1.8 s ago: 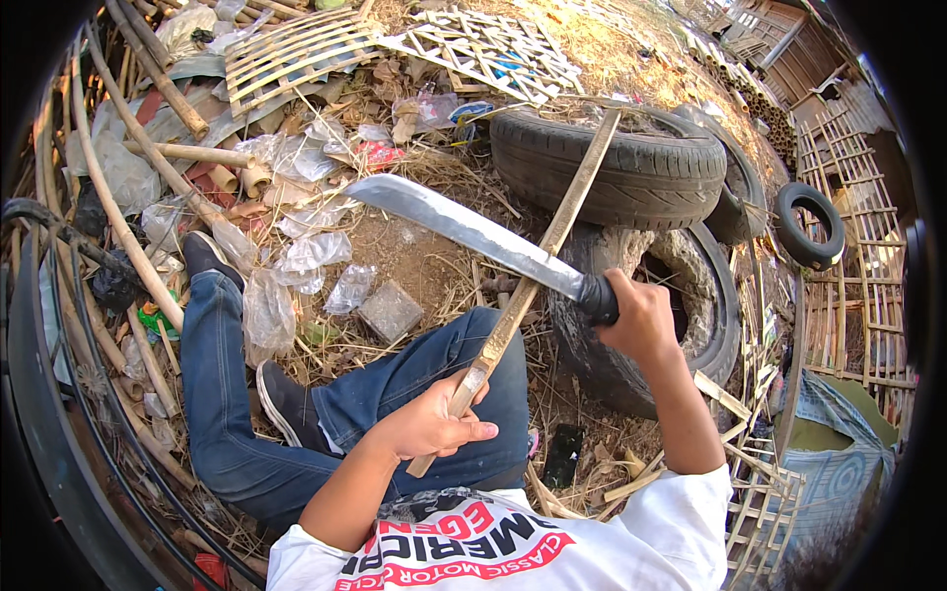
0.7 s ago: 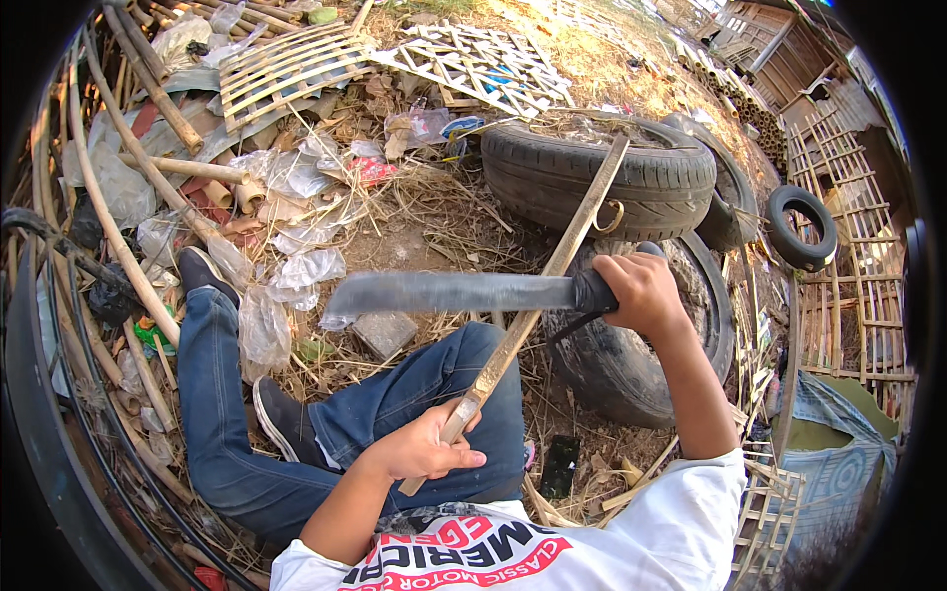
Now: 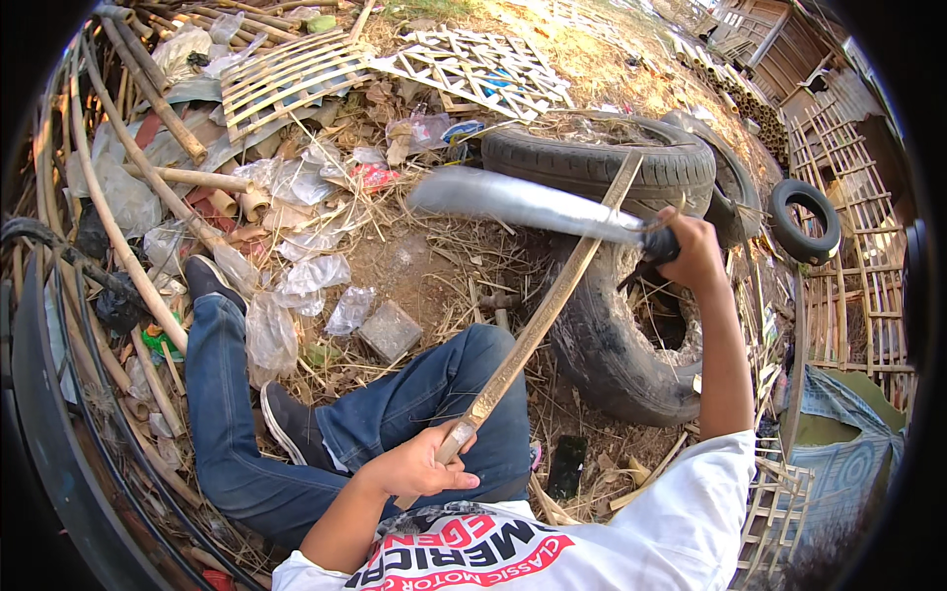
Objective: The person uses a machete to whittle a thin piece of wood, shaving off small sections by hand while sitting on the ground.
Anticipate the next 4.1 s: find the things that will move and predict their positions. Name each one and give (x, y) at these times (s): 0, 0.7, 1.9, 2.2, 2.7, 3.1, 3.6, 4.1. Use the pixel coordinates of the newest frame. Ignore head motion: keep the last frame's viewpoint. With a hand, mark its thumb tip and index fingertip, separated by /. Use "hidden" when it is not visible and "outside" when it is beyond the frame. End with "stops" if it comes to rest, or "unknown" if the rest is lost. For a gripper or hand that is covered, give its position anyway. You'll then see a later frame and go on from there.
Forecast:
machete with black handle: (547, 210) (631, 135) (541, 256) (525, 249) (468, 300) (466, 308) (541, 291) (486, 322)
thin flat wooden stick: (539, 322) (535, 296) (445, 270) (469, 291) (515, 312) (519, 318) (494, 315) (504, 316)
left hand: (482, 480)/(470, 449) (483, 454)/(467, 428) (459, 412)/(432, 404) (464, 421)/(436, 414) (439, 428)/(429, 408) (424, 433)/(422, 405) (417, 427)/(416, 396) (420, 422)/(418, 391)
right hand: (658, 253)/(659, 223) (664, 237)/(677, 220) (507, 386)/(511, 367) (508, 411)/(508, 385) (508, 440)/(502, 418) (513, 456)/(502, 431) (537, 446)/(523, 421) (519, 453)/(508, 431)

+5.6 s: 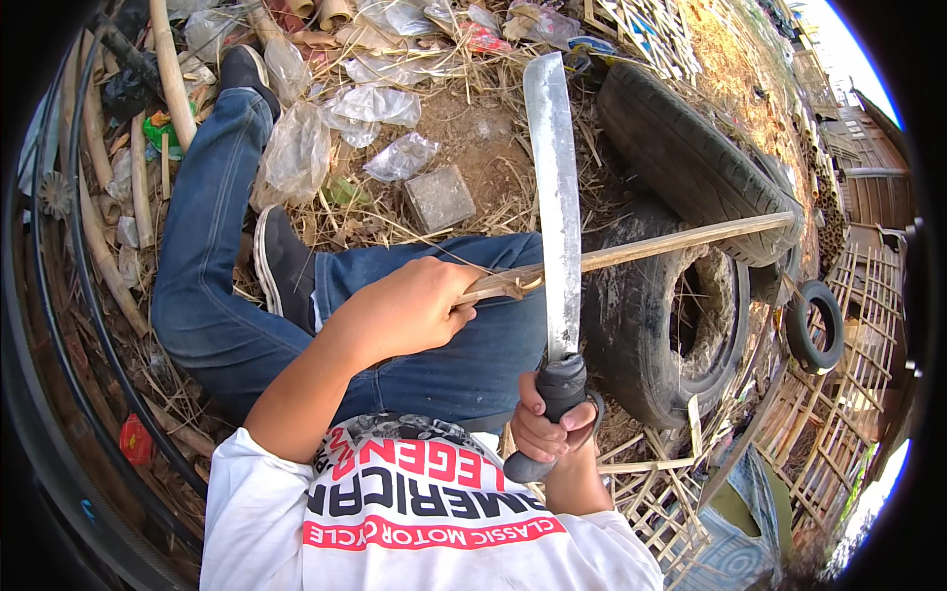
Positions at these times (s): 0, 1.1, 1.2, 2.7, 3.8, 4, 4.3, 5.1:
machete with black handle: (561, 259) (544, 275) (545, 275) (567, 254) (685, 250) (713, 249) (743, 221) (564, 204)
thin flat wooden stick: (599, 259) (577, 276) (578, 276) (553, 224) (476, 191) (467, 208) (484, 248) (557, 266)
left hand: (469, 319)/(478, 296) (459, 312)/(456, 301) (461, 311)/(458, 300) (517, 324)/(489, 315) (460, 288)/(461, 233) (436, 204)/(467, 154) (460, 269)/(431, 247) (517, 292)/(491, 281)
right hand: (569, 422)/(539, 404) (558, 414)/(529, 401) (560, 415)/(530, 403) (533, 385)/(519, 360) (584, 347)/(604, 324) (608, 356)/(631, 328) (672, 330)/(692, 318) (641, 333)/(674, 295)

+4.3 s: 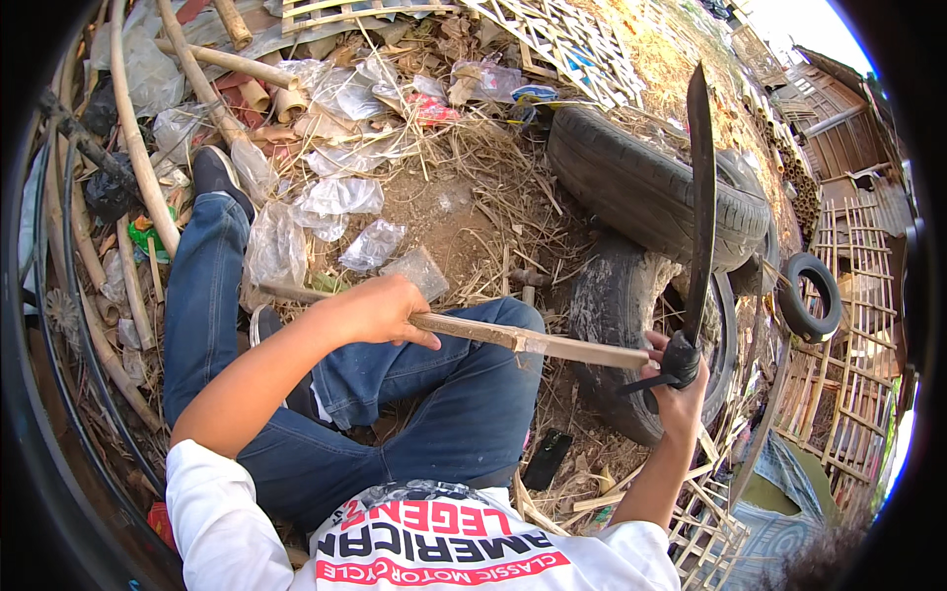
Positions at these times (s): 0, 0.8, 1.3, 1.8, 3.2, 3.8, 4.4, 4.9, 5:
machete with black handle: (700, 244) (526, 271) (583, 260) (548, 248) (731, 230) (521, 228) (388, 249) (416, 240) (413, 241)
thin flat wooden stick: (459, 327) (526, 333) (529, 331) (575, 314) (525, 308) (349, 290) (294, 298) (318, 298) (304, 298)
left hand: (440, 350)/(411, 332) (492, 365)/(468, 358) (490, 366)/(460, 358) (535, 381)/(496, 372) (488, 378)/(459, 383) (363, 306)/(323, 302) (331, 322)/(316, 298) (352, 292)/(356, 275) (352, 290)/(352, 277)
right hand: (647, 365)/(666, 348) (620, 373)/(643, 333) (673, 356)/(694, 328) (633, 373)/(664, 332) (726, 327)/(742, 315) (515, 347)/(526, 329) (389, 366)/(397, 351) (405, 350)/(412, 343) (402, 355)/(410, 345)

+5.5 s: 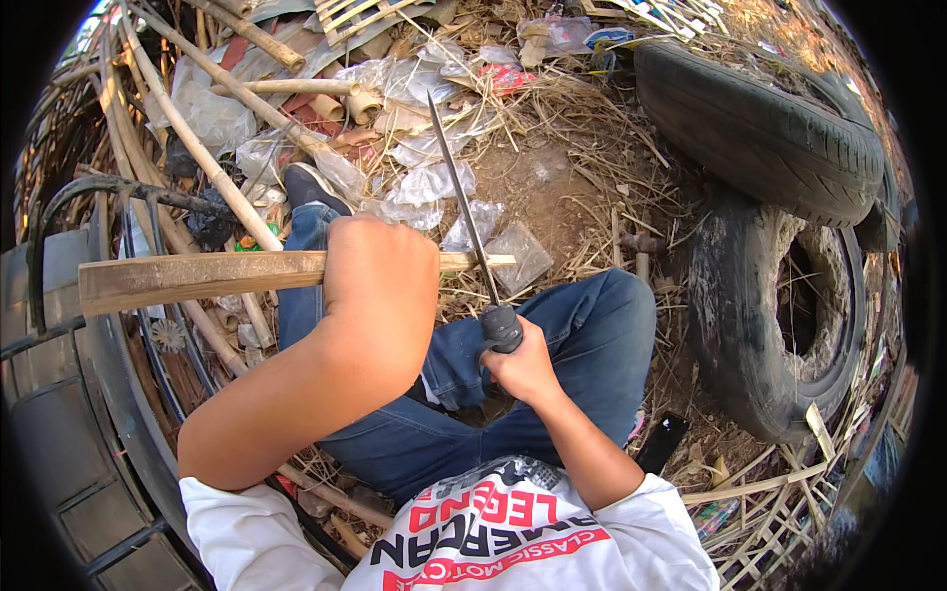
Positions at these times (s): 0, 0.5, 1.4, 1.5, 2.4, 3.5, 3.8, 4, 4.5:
machete with black handle: (469, 225) (492, 165) (510, 156) (513, 158) (457, 220) (460, 256) (463, 236) (443, 234) (453, 245)
thin flat wooden stick: (311, 267) (316, 251) (338, 287) (350, 318) (379, 339) (338, 358) (275, 382) (203, 490) (283, 438)
left hand: (395, 274)/(393, 273) (402, 260)/(390, 259) (56, 443)/(84, 217) (103, 506)/(120, 291) (109, 500)/(196, 401) (112, 472)/(187, 393) (96, 382)/(196, 335) unknown
right hand: (480, 352)/(487, 336) (484, 303)/(498, 278) (483, 253)/(509, 239) (488, 257)/(513, 241) (498, 371)/(503, 344) (499, 364)/(508, 341) (504, 356)/(513, 330) (497, 373)/(508, 342) (502, 370)/(515, 347)

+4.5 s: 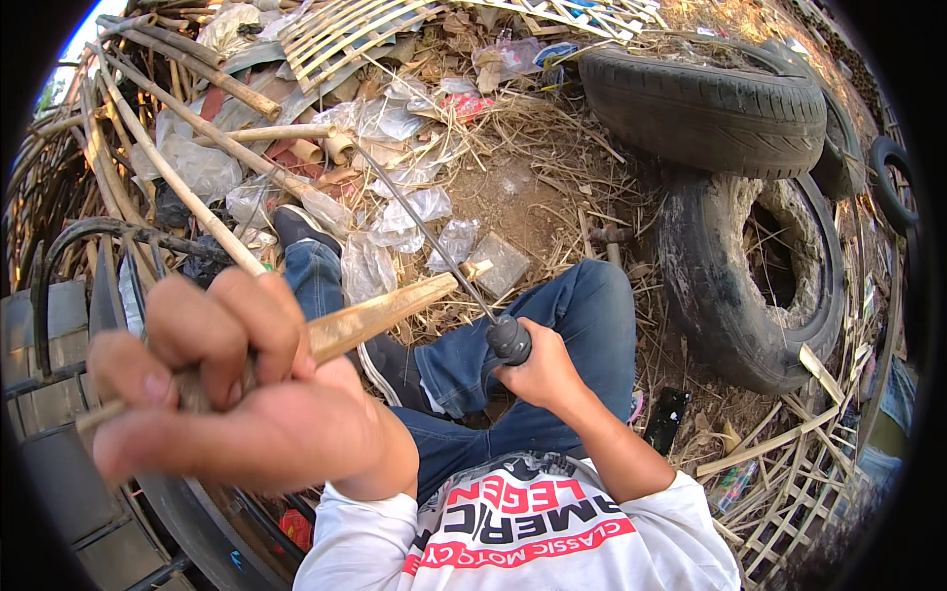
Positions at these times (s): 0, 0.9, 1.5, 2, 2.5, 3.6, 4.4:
machete with black handle: (441, 254) (480, 232) (520, 220) (512, 215) (529, 225) (521, 213) (515, 216)
thin flat wooden stick: (333, 332) (482, 150) (584, 153) (552, 129) (559, 155) (551, 124) (498, 233)
left hand: (74, 437)/(191, 386) (182, 372)/(166, 229) (244, 375)/(203, 280) (247, 350)/(212, 290) (244, 342)/(212, 288) (261, 342)/(218, 287) (602, 291)/(561, 186)
right hand: (499, 360)/(508, 339) (515, 334)/(521, 319) (551, 321)/(555, 317) (548, 312)/(548, 305) (557, 324)/(555, 313) (549, 316)/(550, 313) (563, 331)/(565, 327)

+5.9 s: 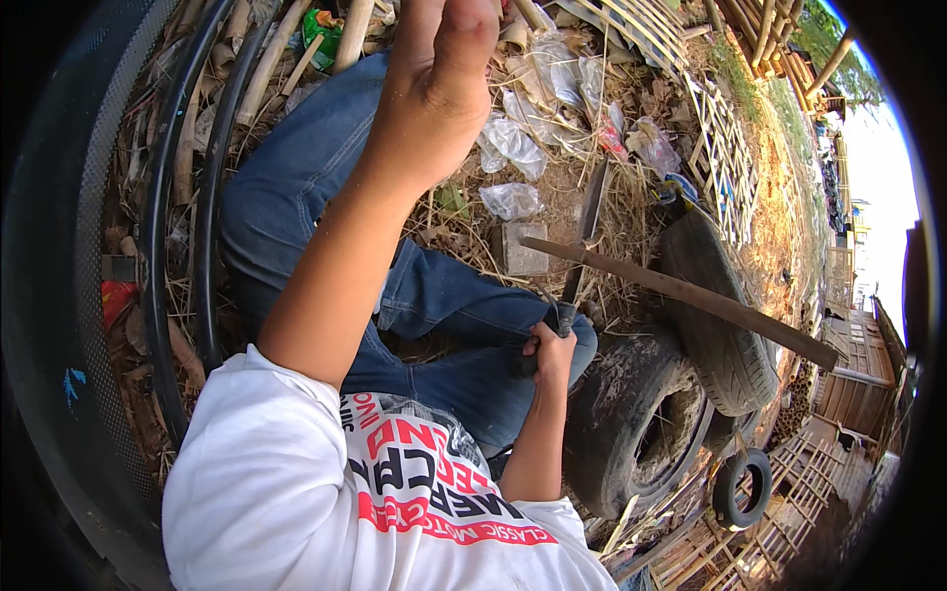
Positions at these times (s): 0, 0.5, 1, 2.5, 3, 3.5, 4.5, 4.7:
machete with black handle: (579, 263) (577, 257) (561, 242) (639, 325) (637, 328) (645, 314) (645, 324) (640, 330)
thin flat wooden stick: (678, 290) (574, 312) stops
left hand: outside (600, 432)/(659, 382) (603, 344)/(611, 327) (574, 305)/(621, 304) (576, 314)/(624, 306) (598, 312)/(640, 298) (597, 318)/(643, 310) (594, 319)/(638, 313)
right hand: (533, 323)/(537, 327) (526, 333)/(529, 342) (515, 327)/(516, 332) (659, 354)/(660, 336) (662, 351)/(663, 342) (683, 345)/(691, 329) (684, 344)/(687, 350) (672, 348)/(678, 357)

